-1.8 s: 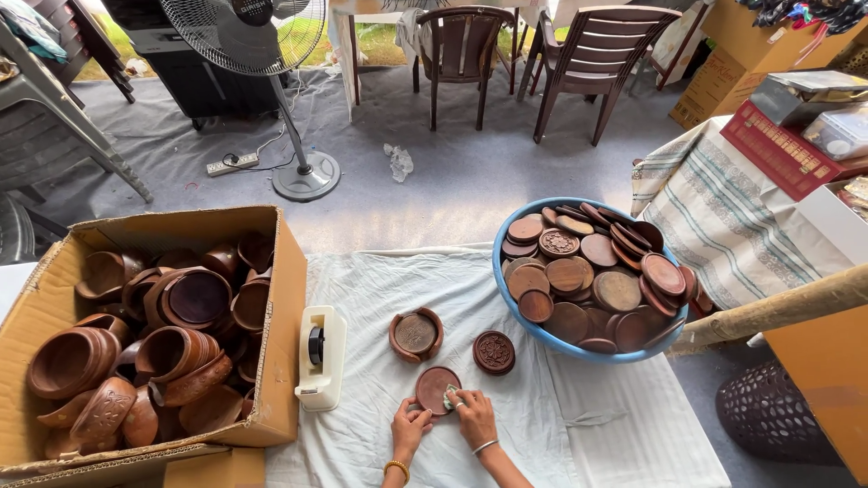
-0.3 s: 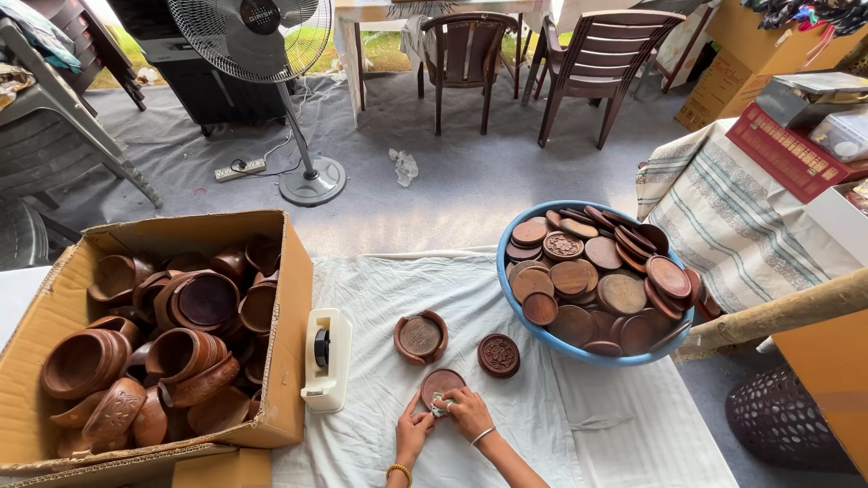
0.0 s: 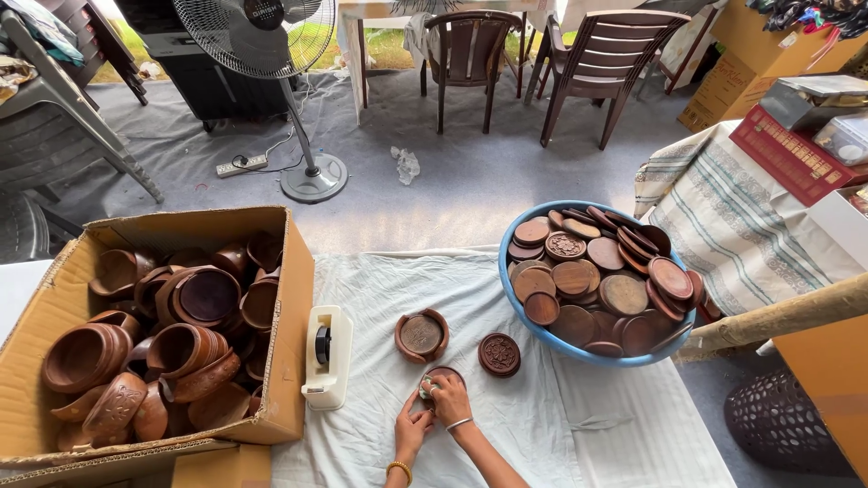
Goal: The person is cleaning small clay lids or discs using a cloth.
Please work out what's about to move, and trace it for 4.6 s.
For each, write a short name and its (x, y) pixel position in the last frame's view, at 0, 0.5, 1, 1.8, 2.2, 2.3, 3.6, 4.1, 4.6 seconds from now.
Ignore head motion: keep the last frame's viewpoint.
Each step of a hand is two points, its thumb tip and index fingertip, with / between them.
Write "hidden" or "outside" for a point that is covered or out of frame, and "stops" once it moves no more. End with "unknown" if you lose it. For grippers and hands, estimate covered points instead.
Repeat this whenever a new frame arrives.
small green cloth: (427, 389) (428, 391) (455, 391) (426, 380) (456, 393) (455, 398) (437, 393) (449, 396) (449, 393)
left hand: (430, 411)/(419, 387) (431, 409)/(420, 387) (431, 407)/(428, 403) (437, 405)/(432, 400) (434, 408)/(428, 402) (434, 409)/(428, 403) (425, 407)/(426, 394) stops
right hand: (433, 398)/(422, 382) (434, 400)/(423, 385) (460, 398)/(451, 385) (429, 385)/(422, 376) (453, 399)/(457, 387) (453, 404)/(457, 392) (446, 418)/(424, 394) (457, 416)/(433, 393) (455, 408)/(436, 383)

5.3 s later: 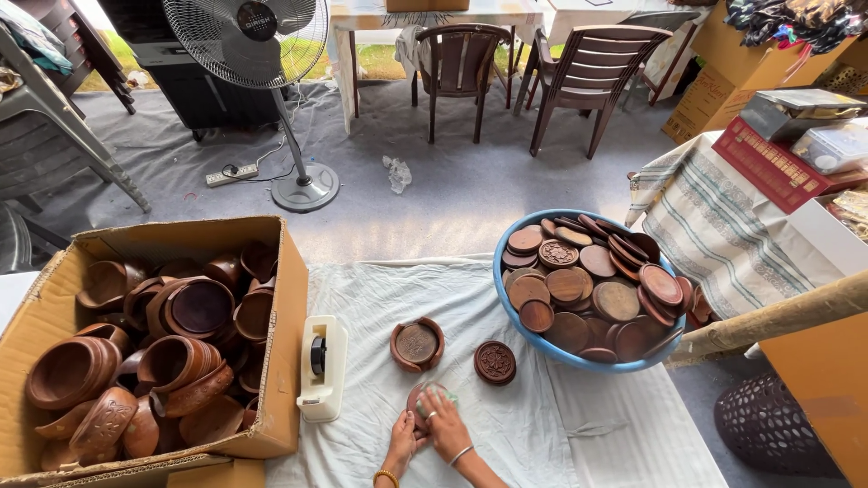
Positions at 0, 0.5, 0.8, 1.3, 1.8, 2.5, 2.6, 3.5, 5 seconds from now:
small green cloth: (434, 400) (434, 401) (434, 395) (446, 385) (425, 393) (428, 391) (415, 402) (421, 398) (450, 403)
left hand: (412, 406)/(425, 403) (432, 424)/(419, 399) (434, 425)/(422, 399) (430, 420)/(418, 406) (432, 418)/(428, 414) (430, 422)/(428, 425) (426, 422)/(423, 421) (408, 407)/(418, 408) (414, 411)/(423, 413)
right hand: (434, 423)/(421, 391) (427, 415)/(421, 389) (433, 408)/(421, 385) (449, 392)/(444, 372) (433, 403)/(417, 383) (424, 403)/(416, 382) (411, 423)/(396, 408) (416, 424)/(400, 401) (445, 417)/(434, 392)

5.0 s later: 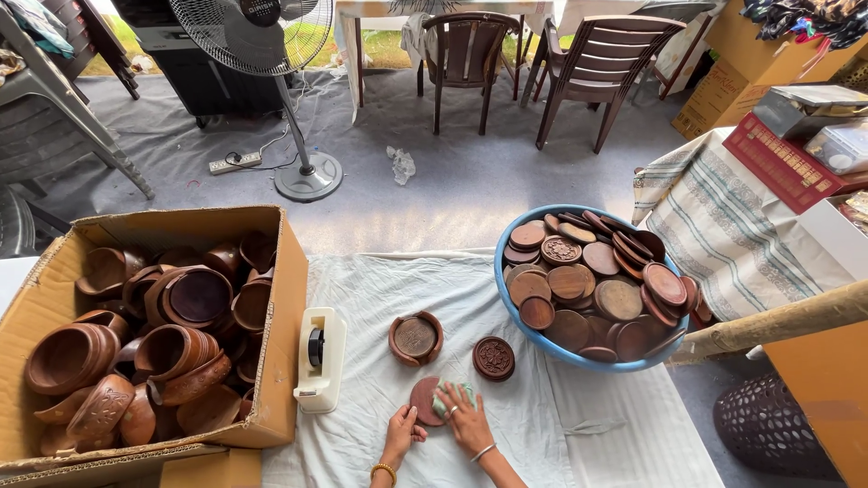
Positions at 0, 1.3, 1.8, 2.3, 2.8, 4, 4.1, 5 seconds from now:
round reddish-brown disc: (430, 400) (423, 406) (420, 409) (430, 404) (417, 412) (432, 413) (422, 419) (403, 377)
small green cloth: (452, 399) (426, 375) (426, 383) (433, 381) (422, 386) (437, 390) (421, 403) (455, 405)
left hand: (415, 405)/(424, 407) (433, 421)/(422, 398) (430, 423)/(423, 401) (431, 424)/(432, 417) (427, 422)/(425, 422) (437, 427)/(431, 429) (432, 425)/(432, 425) (405, 380)/(401, 363)
right hand: (446, 412)/(436, 387) (432, 389)/(422, 365) (425, 396)/(411, 377) (435, 386)/(431, 374) (421, 395)/(417, 378) (437, 395)/(434, 382) (430, 407)/(416, 395) (457, 404)/(461, 393)

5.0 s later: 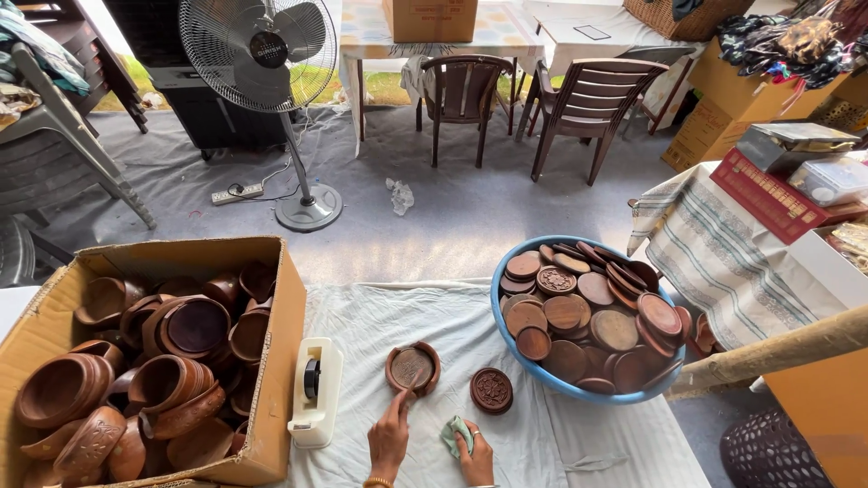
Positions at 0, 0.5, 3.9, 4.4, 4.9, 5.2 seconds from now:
round reddish-brown disc: (404, 403) (409, 361) (402, 365) stops
round reddish-brown disc: hidden hidden hidden (552, 301) (425, 437) (424, 440)
small green cloth: (456, 432) (452, 433) (642, 298) (583, 306) (460, 437) (442, 414)
left hand: (405, 405)/(402, 388) (411, 382)/(417, 362) unknown
right hand: (458, 431)/(462, 420) (454, 429)/(459, 418) (636, 300)/(636, 306) (570, 301)/(577, 297) (443, 418)/(442, 421) (438, 411)/(440, 386)

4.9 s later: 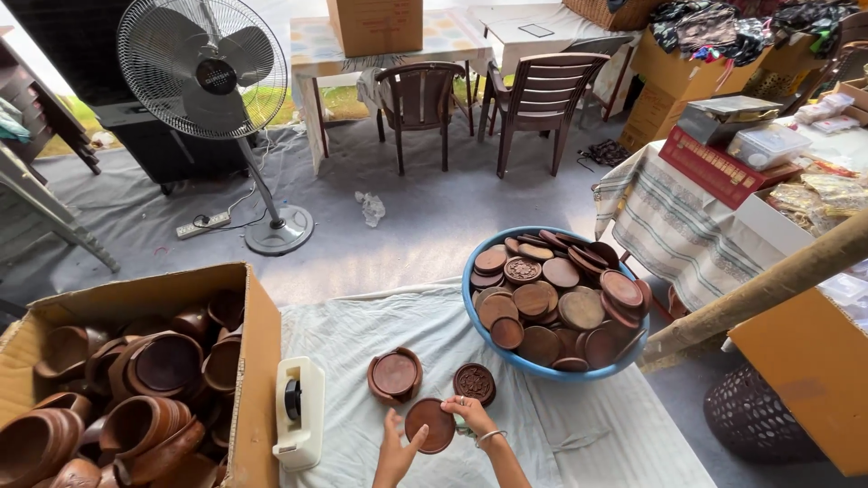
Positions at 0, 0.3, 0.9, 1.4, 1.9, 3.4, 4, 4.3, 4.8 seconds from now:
round reddish-brown disc: (429, 424) (429, 430) (418, 436) (420, 434) (416, 433) (415, 436) (425, 432) (419, 431) (415, 428)
small green cloth: (462, 420) (443, 400) (418, 410) (425, 412) (421, 414) (412, 406) (420, 408) (416, 410) (413, 406)
left hand: (427, 451)/(422, 443) (424, 430)/(429, 431) (422, 429)/(426, 423) (415, 432)/(422, 425) (417, 434)/(423, 428) (427, 443)/(422, 425) (427, 437)/(425, 424) stops
right hand: (444, 404)/(443, 407) (438, 398)/(437, 374) (422, 422)/(412, 395) (422, 421)/(416, 396) (424, 422)/(408, 404) (418, 422)/(403, 398) (428, 409)/(413, 401) (421, 422)/(406, 407) (418, 417)/(407, 401)

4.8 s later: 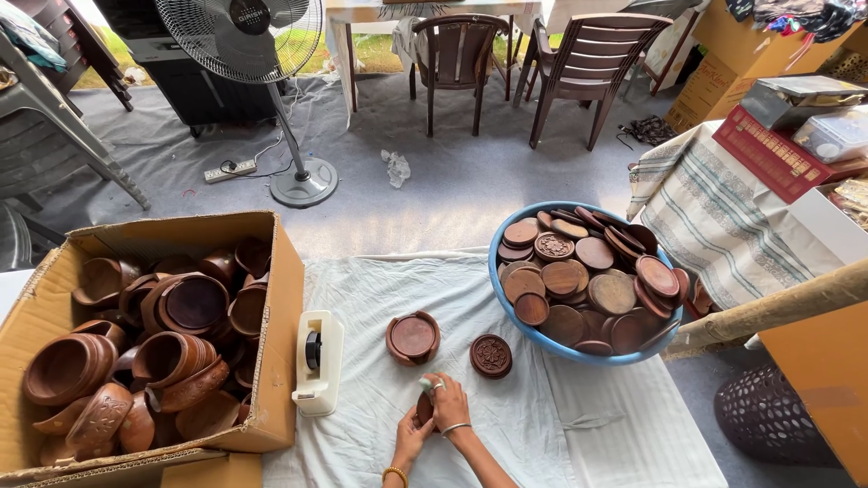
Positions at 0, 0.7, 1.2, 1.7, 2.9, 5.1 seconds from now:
right hand: (430, 398)/(420, 382) (438, 387)/(432, 374) (423, 403)/(412, 391) (422, 411)/(407, 394) (420, 417)/(404, 405) (440, 390)/(444, 384)

